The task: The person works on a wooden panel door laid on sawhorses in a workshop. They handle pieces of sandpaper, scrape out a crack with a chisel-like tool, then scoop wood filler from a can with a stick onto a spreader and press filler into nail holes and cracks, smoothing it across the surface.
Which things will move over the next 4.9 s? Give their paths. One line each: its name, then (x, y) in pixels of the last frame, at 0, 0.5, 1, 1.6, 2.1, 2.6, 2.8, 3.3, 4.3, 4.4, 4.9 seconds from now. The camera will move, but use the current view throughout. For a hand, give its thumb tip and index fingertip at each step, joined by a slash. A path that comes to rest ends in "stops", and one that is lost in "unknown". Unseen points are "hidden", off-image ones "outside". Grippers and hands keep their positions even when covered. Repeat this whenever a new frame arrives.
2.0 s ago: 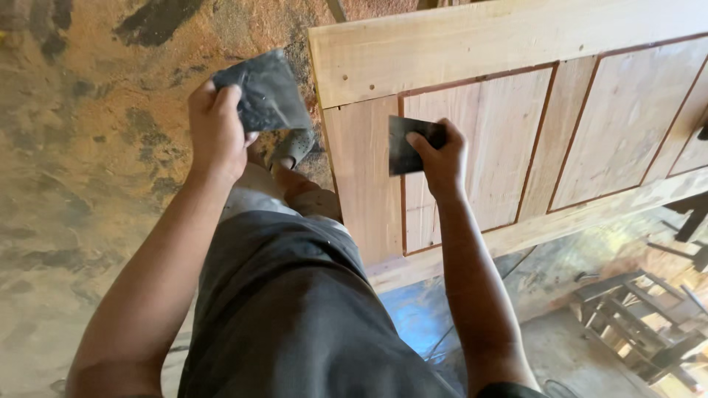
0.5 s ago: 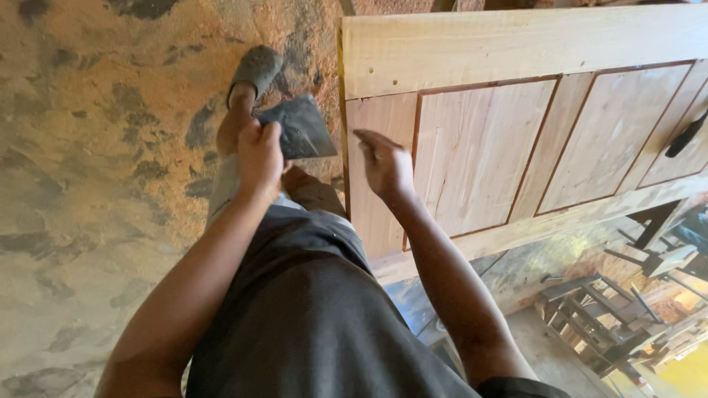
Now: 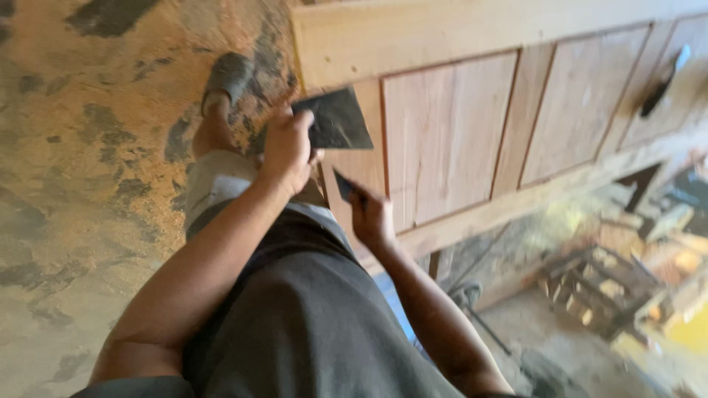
grey metal spreader plate: (334, 121) (441, 212) (454, 230) (462, 189) (472, 194) (477, 185) (470, 186) (468, 181) (471, 180) (470, 178) (473, 168)
black metal spreader plate: (347, 189) (481, 190) (501, 200) (529, 230) (533, 248) (543, 243) (532, 242) (534, 226) (527, 226) (515, 225) (538, 226)
left hand: (310, 117)/(313, 125) (425, 186)/(425, 193) (439, 201)/(442, 207) (447, 174)/(444, 186) (457, 179)/(457, 190) (459, 171)/(459, 180) (453, 170)/(454, 176) (450, 166)/(449, 174) (456, 164)/(457, 169) (455, 163)/(456, 167) (454, 155)/(454, 162)
right hand: (369, 177)/(370, 166) (501, 161)/(466, 178) (536, 182)/(507, 197) (536, 242)/(541, 234) (535, 255)/(538, 251) (543, 248)/(549, 244) (531, 247)/(540, 242) (530, 232)/(532, 229) (519, 237)/(525, 233) (509, 233)/(515, 228) (536, 235)/(535, 234)

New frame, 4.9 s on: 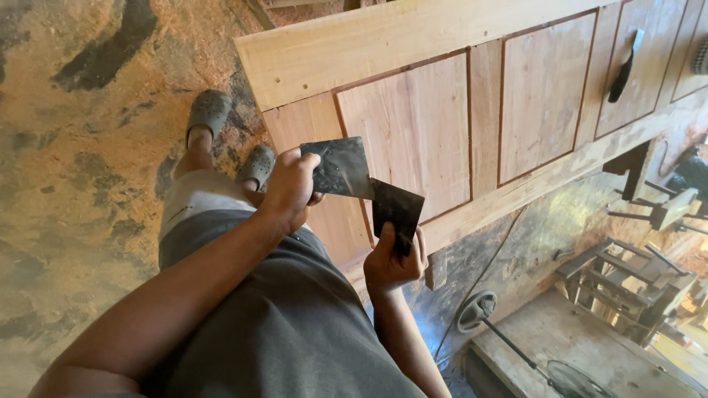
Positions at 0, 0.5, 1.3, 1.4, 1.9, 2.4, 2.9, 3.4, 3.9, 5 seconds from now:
grey metal spreader plate: (337, 167) (337, 167) (144, 103) (135, 112) (127, 123) (157, 138) (269, 158) (337, 141) (319, 201) (348, 357)
black metal spreader plate: (396, 213) (404, 187) (266, 98) (251, 91) (214, 93) (243, 91) (305, 201) (362, 163) (363, 236) outside
left hand: (317, 157)/(316, 163) (315, 144)/(319, 155) (114, 108)/(118, 110) (104, 117)/(109, 120) (95, 122)/(98, 127) (126, 135)/(127, 146) (242, 147)/(242, 157) (355, 109)/(332, 124) (338, 172)/(322, 182) (363, 353)/(355, 351)
right hand: (393, 222)/(395, 221) (419, 194)/(416, 183) (280, 101)/(281, 95) (268, 95)/(267, 92) (235, 98)/(222, 87) (251, 122)/(238, 123) (310, 206)/(309, 190) (370, 180)/(376, 157) (353, 250)/(354, 237) outside/(366, 397)

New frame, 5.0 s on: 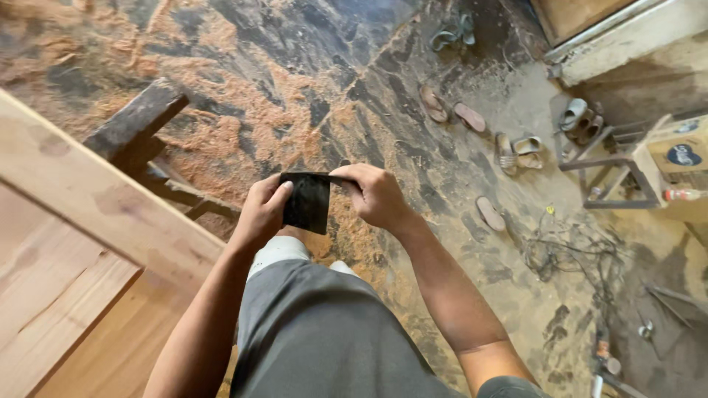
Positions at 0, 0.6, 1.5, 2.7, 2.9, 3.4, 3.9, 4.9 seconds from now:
grey metal spreader plate: (305, 202) (309, 44) outside outside outside outside outside outside
black metal spreader plate: (337, 179) outside outside outside outside outside outside outside
left hand: (288, 186)/(297, 192) (285, 6)/(294, 21) outside outside outside outside outside outside
right hand: (345, 182)/(333, 174) outside outside outside outside outside outside outside

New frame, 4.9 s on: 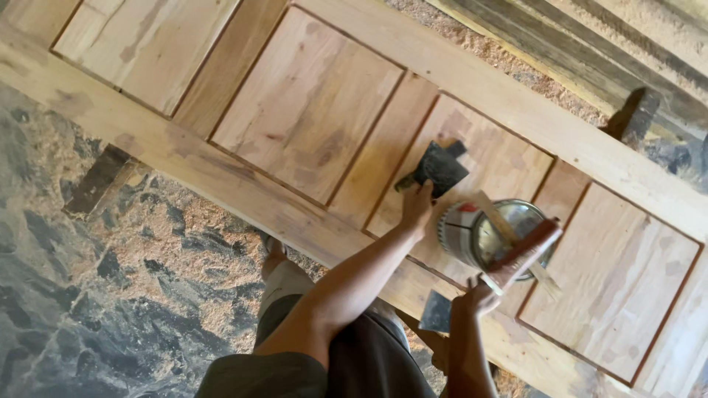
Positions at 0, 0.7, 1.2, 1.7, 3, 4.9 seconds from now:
grey metal spreader plate: (441, 168) (313, 124) stops
chisel with black and yellow handle: (418, 176) (394, 149) (157, 24) outside outside (35, 35)
wood filler can with stick and tube on top: (496, 238) (521, 229) (521, 229) (521, 229) hidden hidden
left hand: (431, 177)/(439, 185) (250, 156)/(257, 163) (110, 78)/(119, 77) outside outside unknown
right hand: (482, 273)/(476, 270) (373, 143)/(384, 138) (117, 19)/outside outside outside outside/(22, 6)

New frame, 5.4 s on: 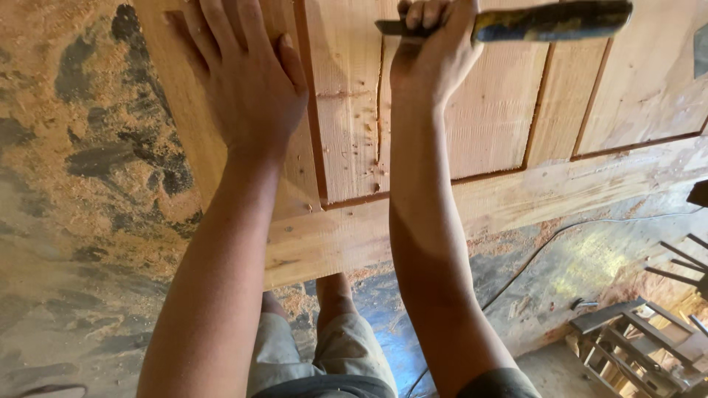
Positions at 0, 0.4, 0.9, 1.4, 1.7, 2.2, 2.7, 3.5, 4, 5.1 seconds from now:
chisel with black and yellow handle: (509, 24) (513, 33) (472, 185) (507, 30) (504, 50) (498, 60) (461, 191) (499, 49) (486, 130) (491, 110)
right hand: outside/(448, 28) outside/(436, 21) (443, 132)/(416, 158) outside/(456, 25) (464, 14)/(436, 50) (440, 20)/(427, 59) (426, 137)/(411, 165) (465, 9)/(432, 49) (443, 96)/(424, 129) (450, 74)/(426, 105)

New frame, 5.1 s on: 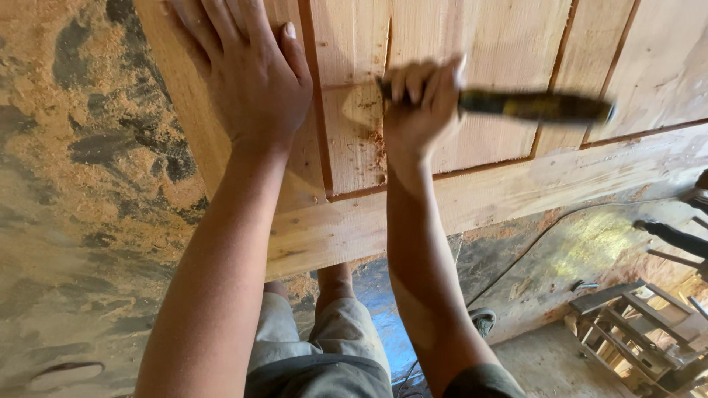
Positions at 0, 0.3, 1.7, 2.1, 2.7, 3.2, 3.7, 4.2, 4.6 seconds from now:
chisel with black and yellow handle: (498, 102) (501, 83) (476, 185) (536, 242) (514, 162) (510, 159) (516, 161) (573, 175) outside
left hand: (283, 21)/outside (283, 24)/outside (277, 26)/outside (278, 29)/outside (387, 258)/(389, 225) (315, 36)/outside (356, 4)/outside outside outside
right hand: (457, 64)/(431, 96) (451, 32)/(430, 68) (433, 134)/(416, 161) (508, 207)/(485, 226) (504, 179)/(504, 182) (508, 177)/(506, 183) (512, 176)/(509, 180) (550, 142)/(548, 148) outside/(457, 1)

